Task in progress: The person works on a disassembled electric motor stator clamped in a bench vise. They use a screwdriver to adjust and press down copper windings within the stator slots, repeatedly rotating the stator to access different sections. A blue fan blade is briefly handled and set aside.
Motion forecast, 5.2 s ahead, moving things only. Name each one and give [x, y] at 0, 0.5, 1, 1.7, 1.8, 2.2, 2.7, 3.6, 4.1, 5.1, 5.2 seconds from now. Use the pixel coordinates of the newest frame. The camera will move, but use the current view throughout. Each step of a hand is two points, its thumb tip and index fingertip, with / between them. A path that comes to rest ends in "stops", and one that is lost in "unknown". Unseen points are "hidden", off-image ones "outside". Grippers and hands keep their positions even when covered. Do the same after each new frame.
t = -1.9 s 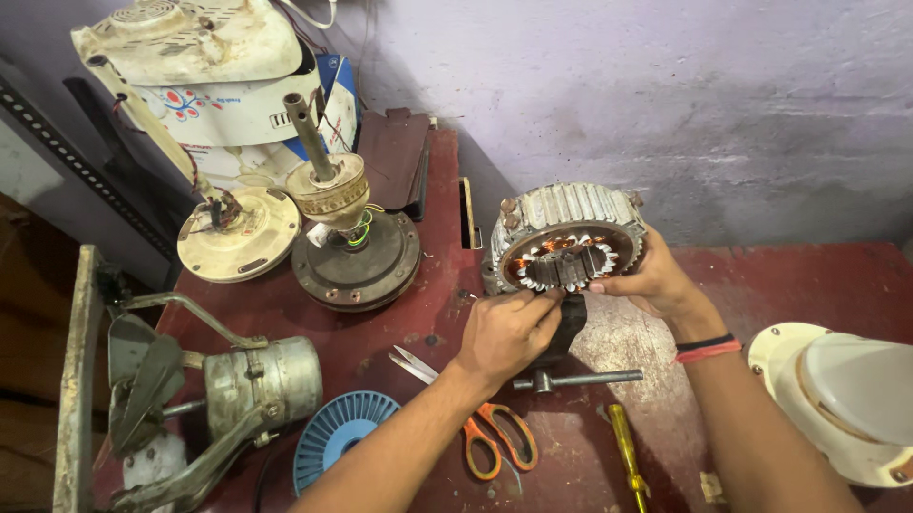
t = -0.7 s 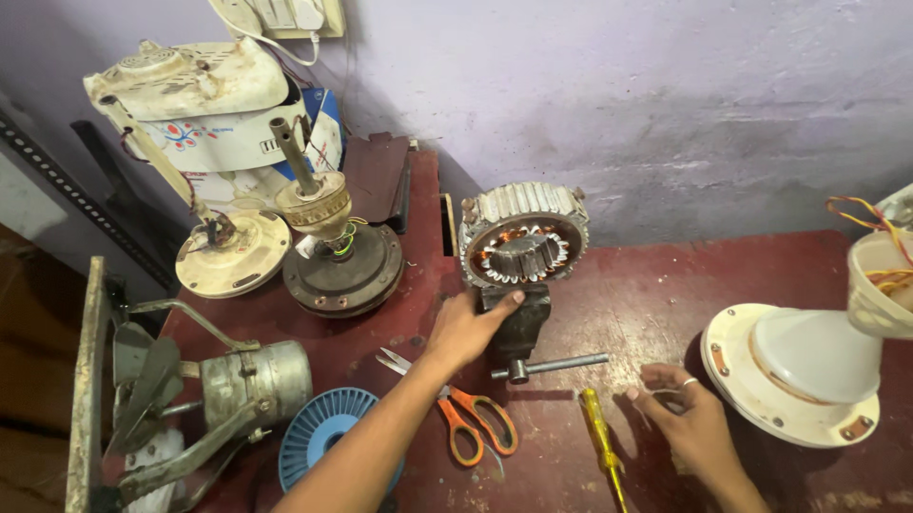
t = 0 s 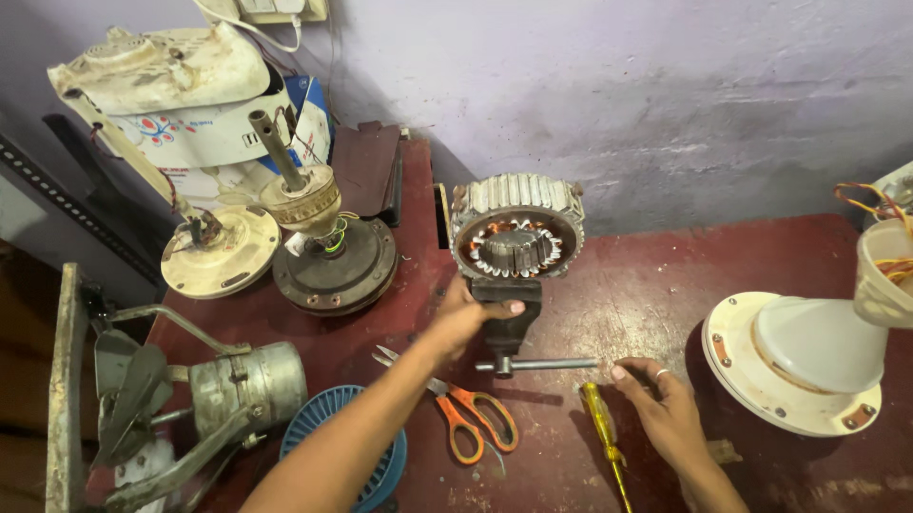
ribbed motor stator with copper windings: [516, 228] [494, 225] [483, 218] [498, 192] stops
dark metal bench vise: [506, 316] [513, 285] [513, 282] [522, 300] stops
left hand: [520, 312]/[506, 275] [498, 308]/[442, 231] [474, 304]/[427, 217] [434, 271]/[416, 220] [429, 268]/[416, 221] [414, 205]/[443, 192] [422, 204]/[464, 203] [463, 252]/[468, 201] [481, 251]/[475, 205] [489, 241]/[473, 202] [489, 240]/[472, 200]
right hand: [619, 376]/[615, 369] [623, 330]/[624, 326] [557, 257]/[565, 244] [528, 355]/[557, 325] [531, 342]/[556, 327] [499, 226]/[501, 204] [493, 226]/[494, 220] [487, 241]/[493, 234] [490, 237]/[496, 225] [509, 226]/[512, 216] [504, 227]/[506, 218]

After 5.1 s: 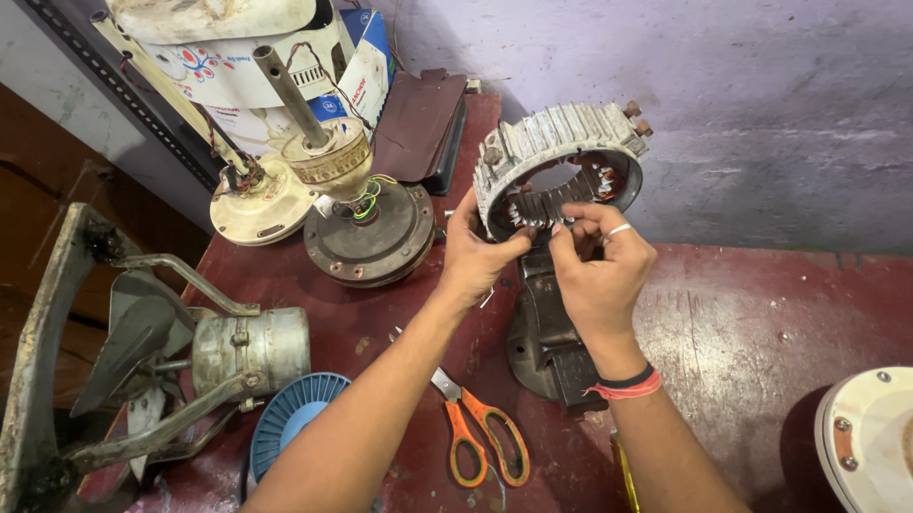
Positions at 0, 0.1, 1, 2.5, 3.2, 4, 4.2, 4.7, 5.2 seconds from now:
right hand: [559, 222]/[565, 210] [552, 224]/[556, 212] [548, 230]/[550, 227] [547, 235]/[540, 230] [560, 237]/[551, 229] [583, 229]/[577, 215] [554, 237]/[556, 229] [536, 244]/[532, 234] [542, 237]/[536, 224]

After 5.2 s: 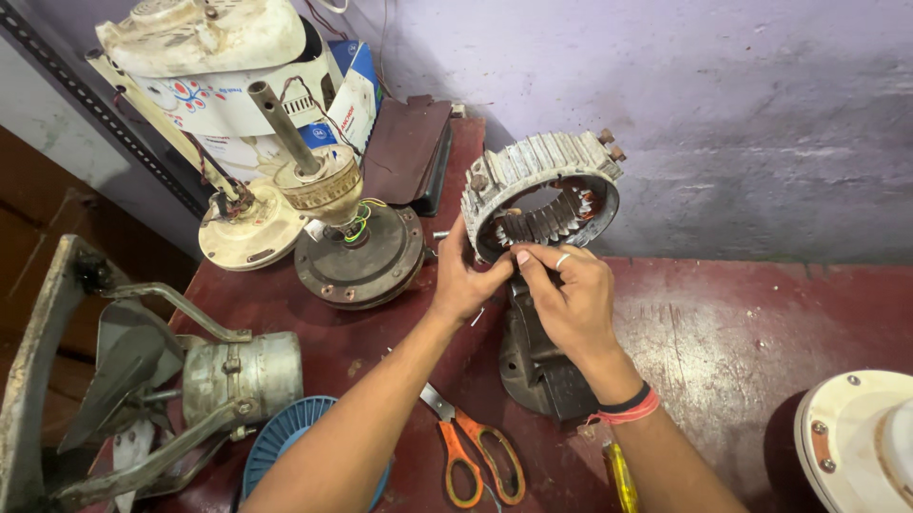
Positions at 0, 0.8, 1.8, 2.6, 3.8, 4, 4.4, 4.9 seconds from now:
yellow screwdriver: [622, 476] [622, 476] [636, 484] [697, 365] [587, 339] [581, 332] [577, 325] [591, 344]
left hand: [513, 254]/[503, 205] [521, 244]/[506, 214] [521, 251]/[507, 219] stops
right hand: [527, 254]/[521, 241] [552, 271]/[548, 239] [643, 503]/[660, 498] [631, 309]/[656, 307] [551, 297]/[562, 297] [542, 287]/[554, 285] [542, 281]/[552, 280] [552, 291]/[562, 297]

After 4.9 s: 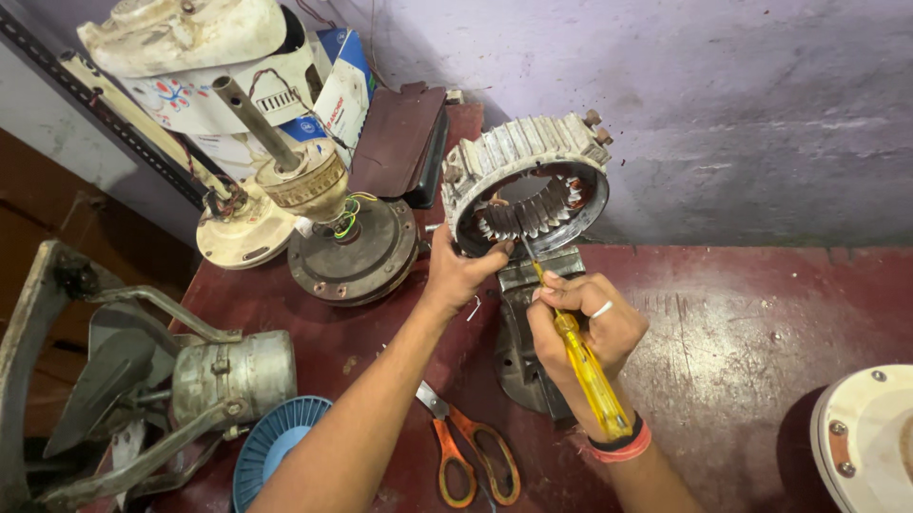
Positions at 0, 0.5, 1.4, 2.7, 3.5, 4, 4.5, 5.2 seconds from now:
yellow screwdriver: [576, 346] [580, 343] [572, 351] [542, 324] [649, 327] [618, 329] [593, 353] [559, 336]
right hand: [541, 288]/[551, 295] [547, 290]/[551, 287] [530, 295]/[538, 295] [510, 272]/[518, 267] [589, 291]/[586, 276] [560, 289]/[563, 281] [553, 304]/[559, 304] [529, 282]/[537, 278]

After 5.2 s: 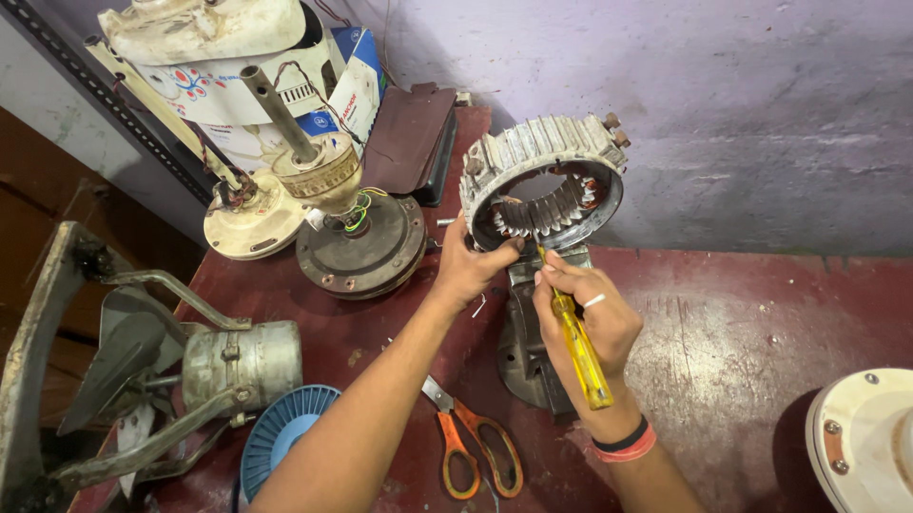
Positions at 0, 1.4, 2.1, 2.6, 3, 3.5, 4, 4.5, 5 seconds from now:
yellow screwdriver: [571, 328] [562, 318] [570, 327] [595, 357] [610, 350] [602, 350] [601, 344] [578, 322] [575, 322]
right hand: [541, 274]/[550, 271] [532, 266]/[536, 247] [543, 272]/[544, 258] [564, 301]/[563, 292] [570, 300]/[571, 291] [567, 297]/[567, 292] [566, 291]/[566, 285] [546, 274]/[550, 260] [544, 267]/[548, 255]

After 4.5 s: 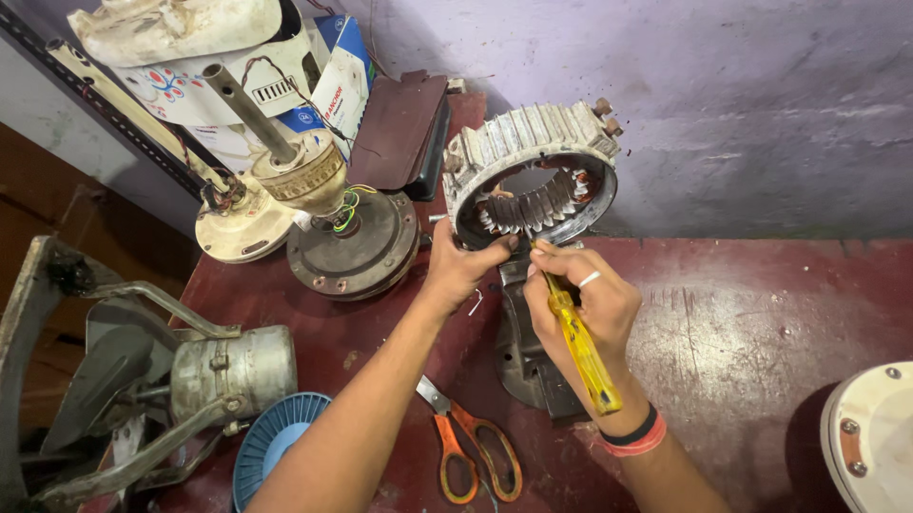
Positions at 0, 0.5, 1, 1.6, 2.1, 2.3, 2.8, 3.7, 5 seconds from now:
ribbed motor stator with copper windings: [531, 178] [530, 181] [532, 180] [532, 179] [532, 181] [532, 177] [531, 182] [491, 210] [531, 237]
dark metal bench vise: [528, 342] [528, 342] [528, 342] [528, 342] [528, 342] [528, 342] [560, 356] [525, 372] [492, 329]
yellow screwdriver: [572, 325] [568, 330] [602, 349] [555, 350] [525, 332] [537, 334] outside outside [661, 487]
left hand: [514, 243]/[507, 211] [512, 243]/[505, 213] [512, 242]/[508, 212] [512, 243]/[508, 207] [504, 242]/[502, 215] [503, 239]/[495, 216] [516, 242]/[499, 211] [543, 355]/[451, 256] [485, 378]/[449, 271]
right hand: [537, 273]/[541, 258] [535, 266]/[539, 253] [550, 294]/[558, 284] [520, 289]/[524, 285] [500, 270]/[505, 259] [498, 260]/[508, 256] [640, 411]/[655, 398] [733, 469]/[727, 470] [625, 233]/[624, 219]

